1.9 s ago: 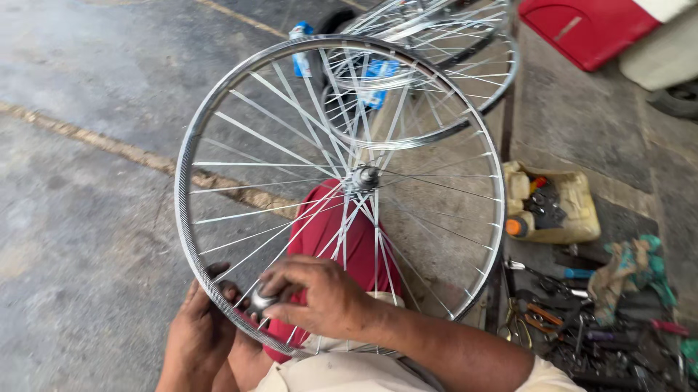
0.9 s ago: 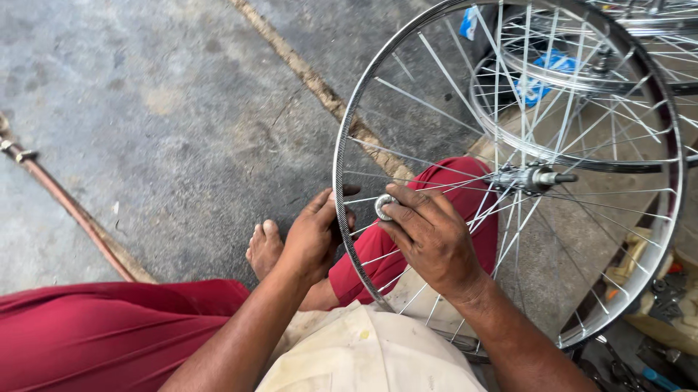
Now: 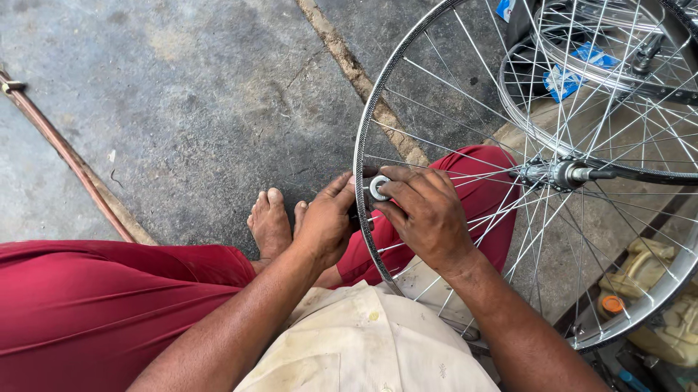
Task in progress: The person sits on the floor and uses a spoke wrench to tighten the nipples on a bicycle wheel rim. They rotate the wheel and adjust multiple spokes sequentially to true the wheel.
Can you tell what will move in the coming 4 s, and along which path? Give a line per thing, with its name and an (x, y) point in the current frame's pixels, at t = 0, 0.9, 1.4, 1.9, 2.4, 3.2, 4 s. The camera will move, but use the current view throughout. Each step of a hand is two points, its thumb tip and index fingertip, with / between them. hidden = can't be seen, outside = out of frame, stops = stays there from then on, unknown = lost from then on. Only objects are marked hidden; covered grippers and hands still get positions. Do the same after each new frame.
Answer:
round metal spoke wrench: (381, 187) (405, 191) (408, 184) (384, 190) (369, 191) (376, 218) (376, 220)
left hand: (355, 179)/(369, 172) (360, 186)/(377, 178) (358, 184)/(377, 175) (359, 184)/(376, 174) (351, 184)/(365, 179) (374, 156)/(370, 129) (374, 158)/(369, 133)
right hand: (375, 206)/(381, 188) (388, 211)/(406, 192) (394, 206)/(409, 182) (382, 209)/(390, 179) (377, 192)/(370, 175) (383, 230)/(376, 210) (382, 233)/(387, 211)

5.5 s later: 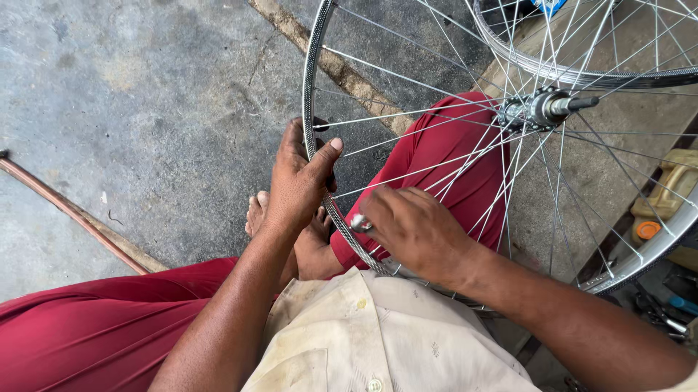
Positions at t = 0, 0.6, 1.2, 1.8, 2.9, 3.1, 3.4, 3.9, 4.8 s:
round metal spoke wrench: (361, 223) (361, 227) (377, 234) (358, 218) (366, 220) (363, 222) (368, 222) stops
left hand: (339, 143)/(323, 129) (340, 145)/(322, 127) (337, 134)/(324, 133) (340, 133)/(322, 129) (342, 139)/(322, 132) (344, 138)/(323, 130) (345, 137)/(323, 130) (345, 128)/(327, 130) (328, 116)/(336, 119)
right hand: (368, 235)/(366, 212) (367, 230)/(359, 206) (386, 244)/(378, 219) (369, 235)/(357, 216) (360, 229)/(359, 209) (373, 229)/(361, 210) (376, 220)/(366, 199) (375, 225)/(367, 202) (376, 219)/(371, 199)

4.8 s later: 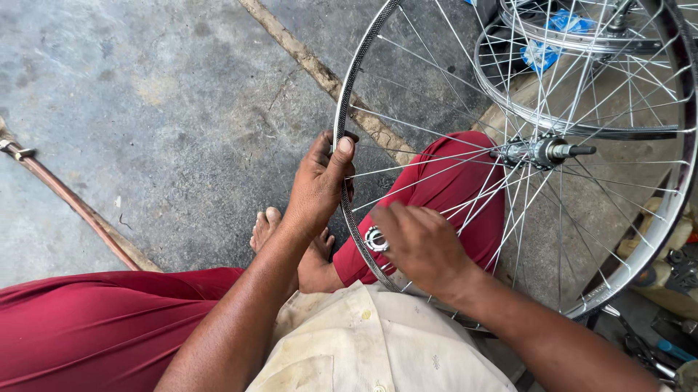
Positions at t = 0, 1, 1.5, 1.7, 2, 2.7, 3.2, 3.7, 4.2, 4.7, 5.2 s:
round metal spoke wrench: (377, 238) (363, 220) (360, 198) (353, 196) (357, 202) stops
left hand: (349, 143)/(353, 146) (328, 113)/(350, 116) (353, 130)/(346, 112) (354, 132)/(345, 113) (353, 135)/(343, 117) (353, 137)/(343, 119) (353, 137)/(342, 119) (354, 135)/(345, 118) (354, 134)/(346, 117) (354, 136)/(345, 117) (348, 126)/(345, 126)
right hand: (381, 237)/(378, 219) (363, 243)/(366, 221) (364, 209)/(362, 192) (354, 200)/(353, 186) (354, 215)/(355, 188) (352, 192)/(355, 183) (352, 205)/(357, 189) (352, 206)/(354, 187) (350, 191)/(359, 185) (348, 206)/(352, 188) (353, 205)/(350, 186)

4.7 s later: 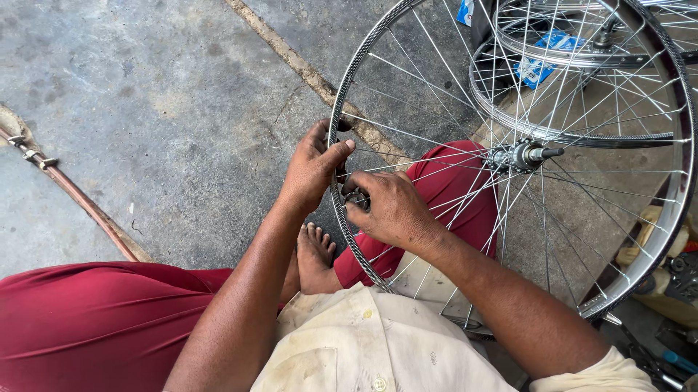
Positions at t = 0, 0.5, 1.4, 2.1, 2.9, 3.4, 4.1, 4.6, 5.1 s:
round metal spoke wrench: (357, 200) (358, 202) (358, 200) (358, 204) (360, 204) (359, 206) (359, 215) (376, 216) (359, 223)
left hand: (353, 143)/(345, 127) (347, 135)/(345, 136) (339, 119)/(344, 143) (344, 123)/(347, 141) (345, 124)/(347, 140) (345, 124)/(348, 141) (348, 132)/(345, 148) (353, 151)/(343, 146) (350, 157)/(337, 152)
right hand: (348, 209)/(352, 192) (352, 207)/(350, 191) (363, 214)/(359, 199) (357, 201)/(367, 192) (361, 206)/(353, 191) (358, 209)/(352, 190) (360, 224)/(356, 200) (378, 236)/(381, 220) (357, 220)/(361, 217)

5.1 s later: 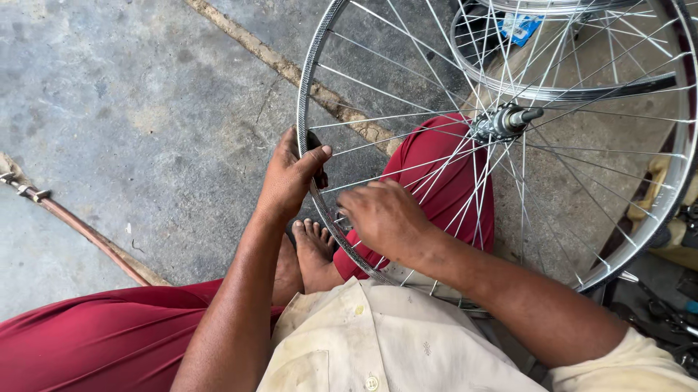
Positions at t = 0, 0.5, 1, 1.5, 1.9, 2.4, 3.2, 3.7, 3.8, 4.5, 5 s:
round metal spoke wrench: (346, 216) (347, 218) (349, 217) (354, 233) (374, 205) (354, 217) (355, 219) (357, 218) (355, 220) (356, 234) (358, 218)
left hand: (328, 148)/(316, 145) (329, 148)/(317, 142) (329, 149)/(318, 139) (318, 132)/(320, 144) (331, 145)/(318, 144) stops
right hand: (344, 212)/(348, 209) (348, 224)/(349, 204) (351, 220)/(345, 204) (355, 241)/(355, 227) (381, 219)/(376, 201) (354, 221)/(349, 205) (359, 228)/(353, 196) (359, 228)/(355, 196) (360, 228)/(355, 204) (370, 252)/(359, 228) (368, 223)/(360, 209)

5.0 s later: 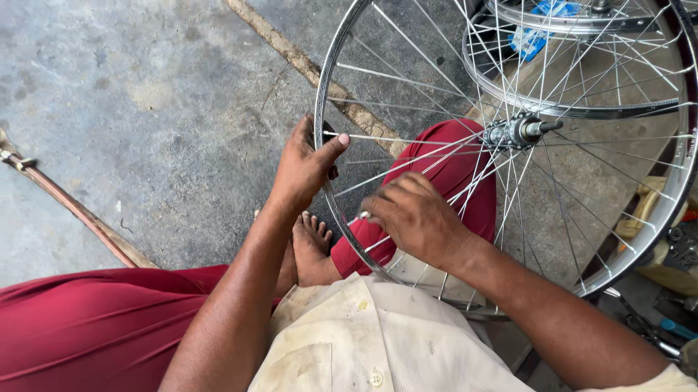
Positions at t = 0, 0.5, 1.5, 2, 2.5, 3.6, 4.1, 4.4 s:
right hand: (375, 219)/(368, 205) (366, 233)/(353, 202) (362, 221)/(356, 202) (360, 222)/(353, 204) (357, 225)/(351, 206) (360, 222)/(351, 198) (359, 222)/(357, 205) (358, 225)/(356, 207)

